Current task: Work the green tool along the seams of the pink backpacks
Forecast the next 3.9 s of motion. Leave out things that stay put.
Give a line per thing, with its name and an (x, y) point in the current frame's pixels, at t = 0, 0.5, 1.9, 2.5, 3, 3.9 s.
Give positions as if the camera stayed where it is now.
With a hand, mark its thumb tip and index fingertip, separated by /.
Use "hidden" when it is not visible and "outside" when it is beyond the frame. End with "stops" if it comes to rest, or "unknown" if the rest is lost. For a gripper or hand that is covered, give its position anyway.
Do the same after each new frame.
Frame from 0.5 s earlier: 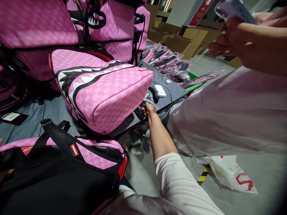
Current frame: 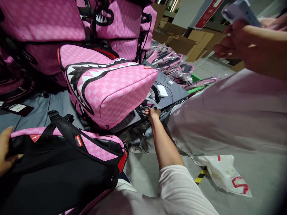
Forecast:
green pen-shaped tool: (155, 109) (145, 135) hidden outside (33, 157) (80, 137)
pink shark backpack with black back: hidden (48, 186) (67, 181) (54, 182) (59, 176) (61, 175)
small black and pink card: (145, 108) (130, 124) hidden hidden hidden hidden
right hand: (149, 104)/(147, 107) (137, 131)/(136, 133) (41, 155)/(43, 157) (24, 148)/(21, 152) (11, 165)/(14, 163) (61, 154)/(57, 155)

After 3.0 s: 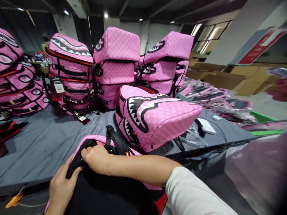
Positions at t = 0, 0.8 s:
green pen-shaped tool: (98, 155) (128, 151)
right hand: (85, 156)/(84, 156) (114, 160)/(110, 161)

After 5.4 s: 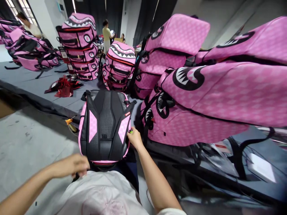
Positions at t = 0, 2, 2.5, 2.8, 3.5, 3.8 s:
green pen-shaped tool: (131, 132) hidden (148, 135) (146, 132) stops
pink shark backpack with black back: (106, 127) (115, 130) (112, 124) (112, 122) stops
left hand: (93, 153)/(90, 158) (128, 127)/(129, 121) (129, 131)/(130, 125) (131, 129)/(130, 128) stops

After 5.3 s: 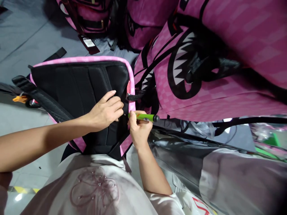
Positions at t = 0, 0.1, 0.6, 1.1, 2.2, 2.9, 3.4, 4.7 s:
green pen-shaped tool: (144, 117) (140, 117) (142, 118) (172, 185) (120, 127) (118, 121) (118, 114) hidden
pink shark backpack with black back: (85, 105) (84, 103) (85, 102) (63, 129) (95, 126) (98, 128) (100, 128) (99, 125)
left hand: (121, 113)/(118, 112) (121, 113)/(118, 112) (117, 114)/(115, 110) (117, 149)/(103, 132) (109, 97)/(129, 72) (104, 102)/(127, 79) (105, 98)/(116, 73) (105, 95)/(115, 75)
right hand: (129, 111)/(128, 115) (129, 111)/(128, 115) (131, 112)/(130, 114) (144, 168)/(147, 142) (110, 116)/(108, 107) (112, 118)/(113, 108) (108, 115)/(107, 110) unknown

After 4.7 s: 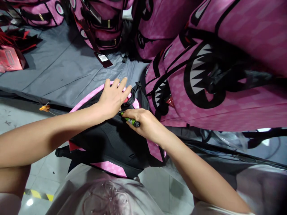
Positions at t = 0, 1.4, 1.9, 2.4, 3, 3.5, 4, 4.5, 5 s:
green pen-shaped tool: hidden (132, 120) (130, 120) (130, 119) (124, 120) (122, 119) (112, 115) stops
pink shark backpack with black back: (114, 134) (115, 132) (115, 133) (113, 136) (112, 141) (115, 139) (113, 135) (117, 135) (116, 136)
left hand: (120, 105)/(130, 87) (119, 104)/(131, 86) (120, 104)/(129, 87) (111, 108)/(128, 84) (100, 105)/(119, 83) (103, 103)/(115, 79) (102, 102)/(114, 79) stops

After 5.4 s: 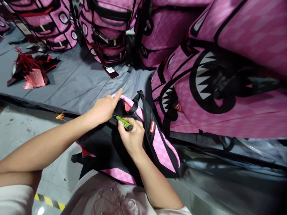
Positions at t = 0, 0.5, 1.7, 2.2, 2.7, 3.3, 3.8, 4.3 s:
green pen-shaped tool: (123, 122) (121, 121) outside hidden hidden (197, 176) (136, 116) (115, 119)
pink shark backpack with black back: (126, 143) (123, 142) hidden hidden (116, 134) (130, 158) (122, 150) (118, 153)
small black and pink card: hidden hidden hidden hidden hidden (166, 160) (123, 109) hidden
right hand: (120, 120)/(119, 121) (121, 121)/(120, 121) (274, 153)/(268, 153) unknown

